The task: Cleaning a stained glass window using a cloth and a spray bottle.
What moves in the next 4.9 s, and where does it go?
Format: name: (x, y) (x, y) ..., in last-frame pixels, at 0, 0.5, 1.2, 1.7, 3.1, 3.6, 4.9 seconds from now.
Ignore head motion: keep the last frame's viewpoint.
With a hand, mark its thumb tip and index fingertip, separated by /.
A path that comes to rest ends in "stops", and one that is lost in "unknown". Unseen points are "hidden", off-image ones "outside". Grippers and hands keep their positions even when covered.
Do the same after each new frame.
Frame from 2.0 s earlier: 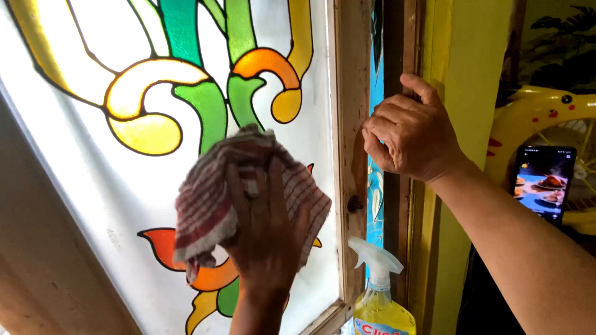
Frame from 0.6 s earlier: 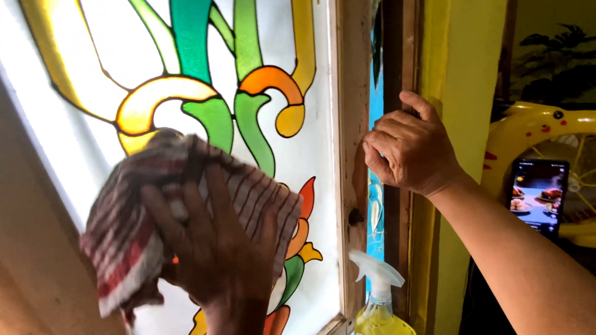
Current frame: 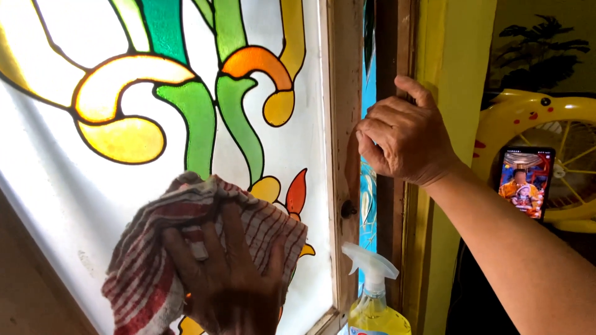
red and white striped cloth: (202, 247) (201, 254) (278, 238) (195, 246) (239, 246) (238, 247) (162, 252)
left hand: (279, 247)/(228, 207) (281, 257)/(231, 213) (319, 259)/(310, 219) (277, 256)/(224, 215) (304, 255)/(271, 209) (302, 257)/(270, 207) (258, 250)/(196, 209)
right hand: (360, 131)/(365, 133) (360, 129)/(367, 135) (369, 125)/(376, 131) (365, 126)/(372, 133) (362, 126)/(371, 135) (360, 127)/(370, 137) (375, 127)/(381, 137)

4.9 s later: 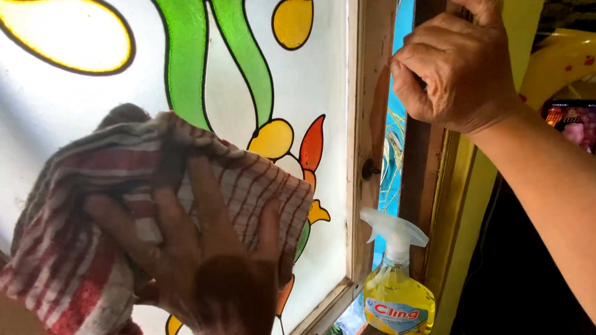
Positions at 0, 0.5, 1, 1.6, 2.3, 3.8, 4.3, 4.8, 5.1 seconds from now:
red and white striped cloth: (158, 214) (243, 207) (275, 200) (176, 210) (189, 208) (197, 214) (208, 216) (271, 204) (176, 219)
left hand: (272, 214)/(198, 163) (317, 211)/(277, 165) (326, 206)/(302, 162) (246, 208)/(214, 169) (309, 221)/(244, 160) (297, 228)/(251, 167) (301, 216)/(247, 165) (320, 211)/(303, 166) (262, 208)/(207, 169)
right hand: (414, 66)/(419, 80) (396, 63)/(410, 77) (398, 65)/(407, 75) (398, 66)/(408, 78) (399, 65)/(412, 75) (396, 69)/(407, 79) (398, 67)/(409, 79) (397, 67)/(408, 79) (400, 70)/(409, 84)

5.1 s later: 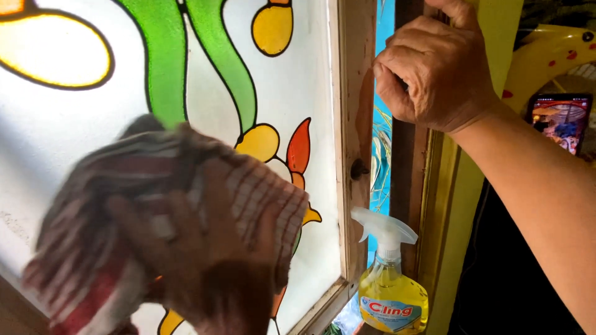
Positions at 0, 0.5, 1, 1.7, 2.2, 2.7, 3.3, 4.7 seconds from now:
red and white striped cloth: (166, 221) (165, 221) (253, 207) (145, 226) (228, 198) (123, 222) (160, 221) (216, 213)
left hand: (252, 208)/(197, 171) (286, 230)/(210, 169) (317, 220)/(283, 170) (265, 226)/(189, 167) (296, 211)/(261, 157) (246, 223)/(158, 169) (271, 217)/(199, 167) (290, 220)/(250, 167)
right hand: (386, 66)/(397, 80) (380, 64)/(393, 77) (382, 65)/(393, 76) (378, 64)/(390, 78) (367, 88)/(390, 84) (370, 86)/(384, 84) (360, 85)/(372, 84) (365, 84)/(372, 80)

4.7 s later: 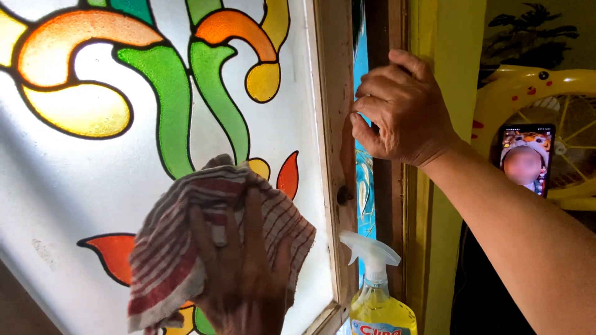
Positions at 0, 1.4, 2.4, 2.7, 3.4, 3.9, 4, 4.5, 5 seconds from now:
red and white striped cloth: (219, 237) (145, 248) (199, 253) (172, 252) (199, 253) (221, 246) (244, 240) (202, 245) (262, 198)
left hand: (288, 243)/(251, 193) (251, 234)/(159, 197) (281, 242)/(222, 199) (267, 245)/(186, 205) (270, 246)/(191, 204) (296, 244)/(245, 202) (303, 246)/(261, 202) (283, 240)/(230, 196) (312, 212)/(284, 162)
right hand: (355, 117)/(362, 113) (404, 68)/(426, 23) (403, 69)/(424, 26) (415, 76)/(424, 25) (411, 73)/(427, 31) (413, 73)/(428, 28) (413, 74)/(427, 30) (410, 70)/(425, 26) (401, 72)/(423, 31)

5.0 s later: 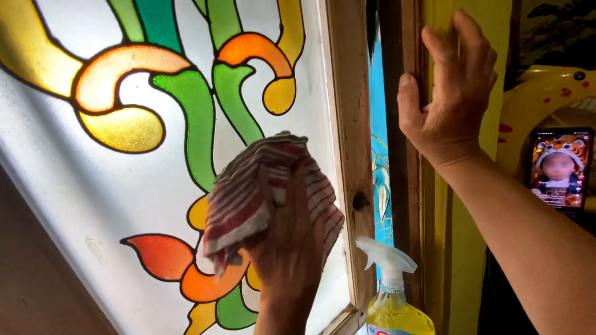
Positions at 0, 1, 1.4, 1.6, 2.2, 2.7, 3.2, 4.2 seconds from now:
red and white striped cloth: (272, 200) (296, 79) outside outside (206, 2) (267, 40) (136, 10) outside
left hand: (320, 214)/(293, 166) (341, 126)/(327, 52) (303, 40)/outside (272, 6)/outside (299, 21)/outside (326, 83)/(279, 2) (248, 12)/outside outside
right hand: (409, 76)/(429, 36) (418, 81)/(442, 41) (416, 84)/(406, 49) (407, 89)/(395, 60) (391, 83)/(380, 59) (395, 76)/(379, 77) (396, 76)/(380, 81) (396, 77)/(380, 84)

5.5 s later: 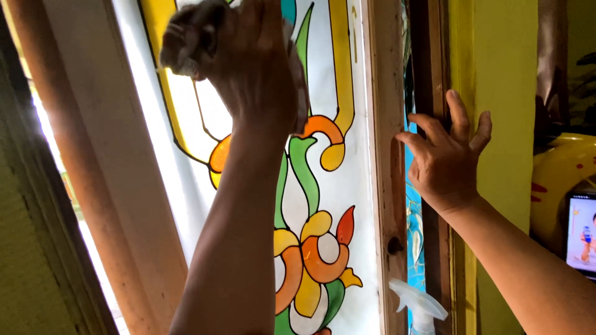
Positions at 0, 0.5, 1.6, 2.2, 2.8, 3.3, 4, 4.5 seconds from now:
red and white striped cloth: (233, 54) (343, 110) outside (253, 25) (305, 98) (217, 124) (330, 184) (246, 232)
left hand: (272, 29)/outside (377, 121)/(356, 65) outside (291, 12)/(271, 3) (345, 114)/(334, 59) (296, 124)/(255, 76) (370, 200)/(357, 153) (313, 223)/(270, 187)
right hand: (420, 148)/(405, 142) (418, 155)/(402, 141) (419, 147)/(405, 143) (437, 124)/(423, 87) (425, 130)/(407, 113) (426, 125)/(411, 122) (423, 122)/(415, 131) (421, 123)/(412, 130)

